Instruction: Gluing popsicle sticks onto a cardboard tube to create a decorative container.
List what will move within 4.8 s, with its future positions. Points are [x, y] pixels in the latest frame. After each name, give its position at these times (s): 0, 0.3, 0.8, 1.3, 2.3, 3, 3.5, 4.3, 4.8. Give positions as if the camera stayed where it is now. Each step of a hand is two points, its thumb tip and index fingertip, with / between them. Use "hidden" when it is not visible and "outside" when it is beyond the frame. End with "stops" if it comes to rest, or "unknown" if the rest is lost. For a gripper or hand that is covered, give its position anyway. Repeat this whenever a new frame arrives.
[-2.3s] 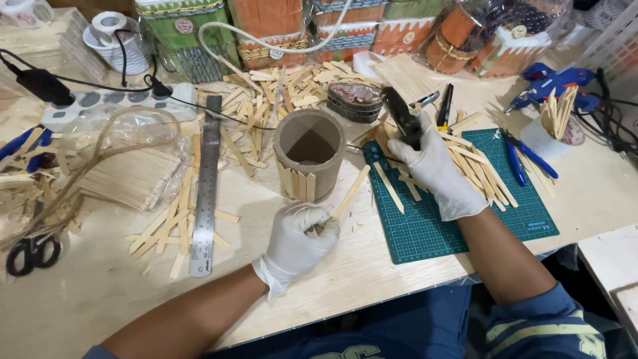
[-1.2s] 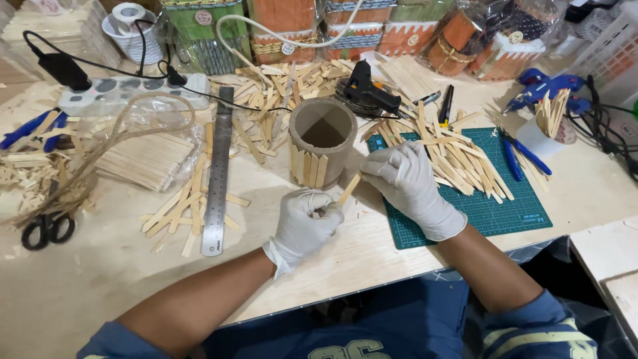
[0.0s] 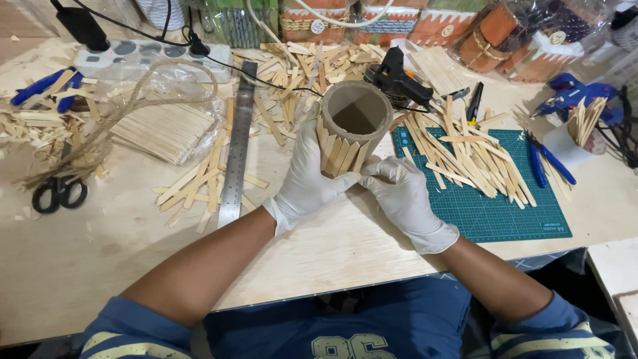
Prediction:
pointed popsicle stick: [361, 158] [360, 155] [360, 155] [359, 154] [358, 154] [358, 154] [352, 153] [359, 155] [345, 164]
left hand: [359, 172]/[328, 110] [363, 163]/[328, 112] [364, 162]/[325, 112] [363, 159]/[328, 104] [356, 161]/[328, 112] [359, 162]/[324, 116] [370, 164]/[331, 108] [370, 176]/[325, 108] [353, 189]/[338, 110]
right hand: [358, 178]/[361, 175] [354, 178]/[358, 176] [357, 176]/[363, 170] [357, 175]/[362, 170] [357, 176]/[361, 173] [363, 165]/[373, 162] [359, 151]/[370, 114] [413, 129]/[405, 89] [411, 129]/[407, 92]

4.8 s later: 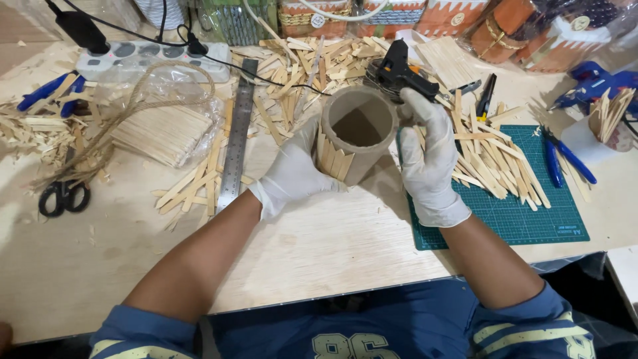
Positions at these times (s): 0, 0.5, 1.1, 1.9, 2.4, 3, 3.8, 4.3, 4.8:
cardboard tube with glued sticks: [356, 135] [364, 138] [364, 126] [365, 125] [367, 125] [365, 124] [361, 124] stops
pointed popsicle stick: [345, 167] [339, 162] [332, 140] [333, 143] [335, 139] [333, 141] stops
left hand: [353, 193]/[337, 110] [362, 175]/[345, 104] [342, 165]/[330, 116] [340, 137]/[333, 114] [353, 155]/[337, 115] [360, 182]/[344, 121] [351, 173]/[333, 123] [351, 172]/[333, 127] [351, 173]/[333, 128]
right hand: [410, 133]/[407, 92] [366, 177]/[376, 112] [357, 168]/[384, 93] [354, 170]/[368, 106] [349, 174]/[363, 102] [366, 181]/[377, 113] [363, 181]/[377, 183] [441, 184]/[448, 195] [482, 180]/[494, 178]

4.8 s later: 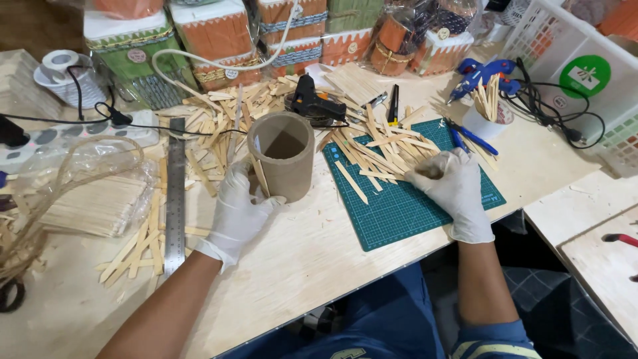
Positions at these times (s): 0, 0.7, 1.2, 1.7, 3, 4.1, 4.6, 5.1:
pointed popsicle stick: [262, 178] [264, 180] [271, 181] [274, 193] stops
left hand: [290, 199]/[263, 164] [289, 198]/[261, 159] [291, 197]/[265, 158] [294, 201]/[249, 141] [314, 246]/[297, 224] [297, 216]/[280, 209] [295, 212]/[274, 201] [276, 198]/[233, 176]
right hand: [407, 176]/[417, 172] [425, 161]/[429, 164] [435, 162]/[435, 162] [410, 176]/[418, 168] [407, 178]/[400, 172] [381, 199]/[395, 168] [396, 169]/[393, 163] [398, 149]/[405, 141]

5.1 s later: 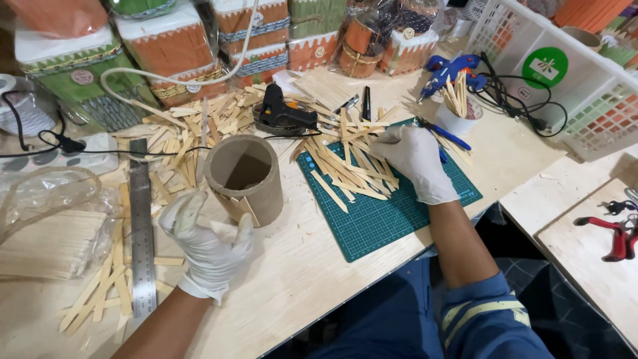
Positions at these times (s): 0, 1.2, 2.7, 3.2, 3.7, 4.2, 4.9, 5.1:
black hot glue gun: [283, 111] [283, 111] [283, 111] [283, 111] [279, 109] [275, 110] [321, 59] [326, 75]
pointed popsicle stick: [384, 143] [356, 183] [301, 217] [296, 209] [274, 193] [288, 212] [296, 210] [285, 201]
left hand: [247, 215]/[196, 198] [275, 237]/[269, 232] [295, 241]/[297, 249] [286, 238]/[289, 253] [278, 216]/[279, 228] [282, 231]/[280, 241] [294, 230]/[288, 219] [288, 227]/[284, 228]
right hand: [371, 151]/[377, 143] [370, 164]/[373, 154] [310, 201]/[309, 194] [296, 110]/[288, 106] [293, 127]/[297, 100] [289, 132]/[293, 105] [323, 84]/[315, 68] [323, 81]/[313, 80]

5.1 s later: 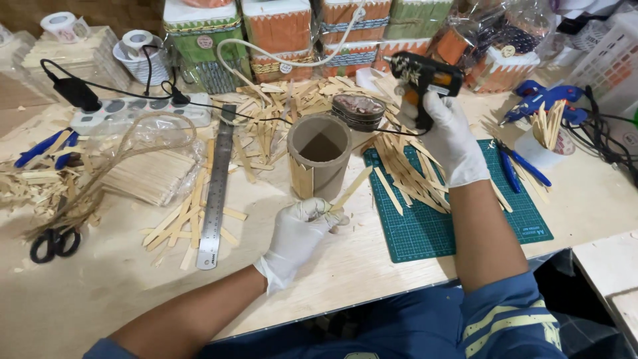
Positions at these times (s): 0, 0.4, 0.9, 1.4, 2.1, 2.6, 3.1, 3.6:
black hot glue gun: [424, 78] [412, 132] [370, 161] [369, 162] [370, 165] [369, 174] stops
pointed popsicle stick: [351, 189] [316, 159] [312, 160] [317, 164] [318, 165] [317, 166] [313, 164] [311, 163]
left hand: [348, 214]/[344, 215] [323, 191]/[325, 197] [324, 193]/[319, 207] [323, 202]/[324, 209] [318, 204]/[324, 214] [321, 202]/[311, 224] [313, 203]/[309, 215] [304, 199]/[301, 218]
right hand: [420, 83]/[408, 81] [421, 149]/[400, 140] [371, 175]/[373, 161] [367, 180]/[368, 168] [373, 181]/[360, 158] [370, 179]/[357, 165] [364, 165]/[359, 154] [367, 162]/[354, 145]

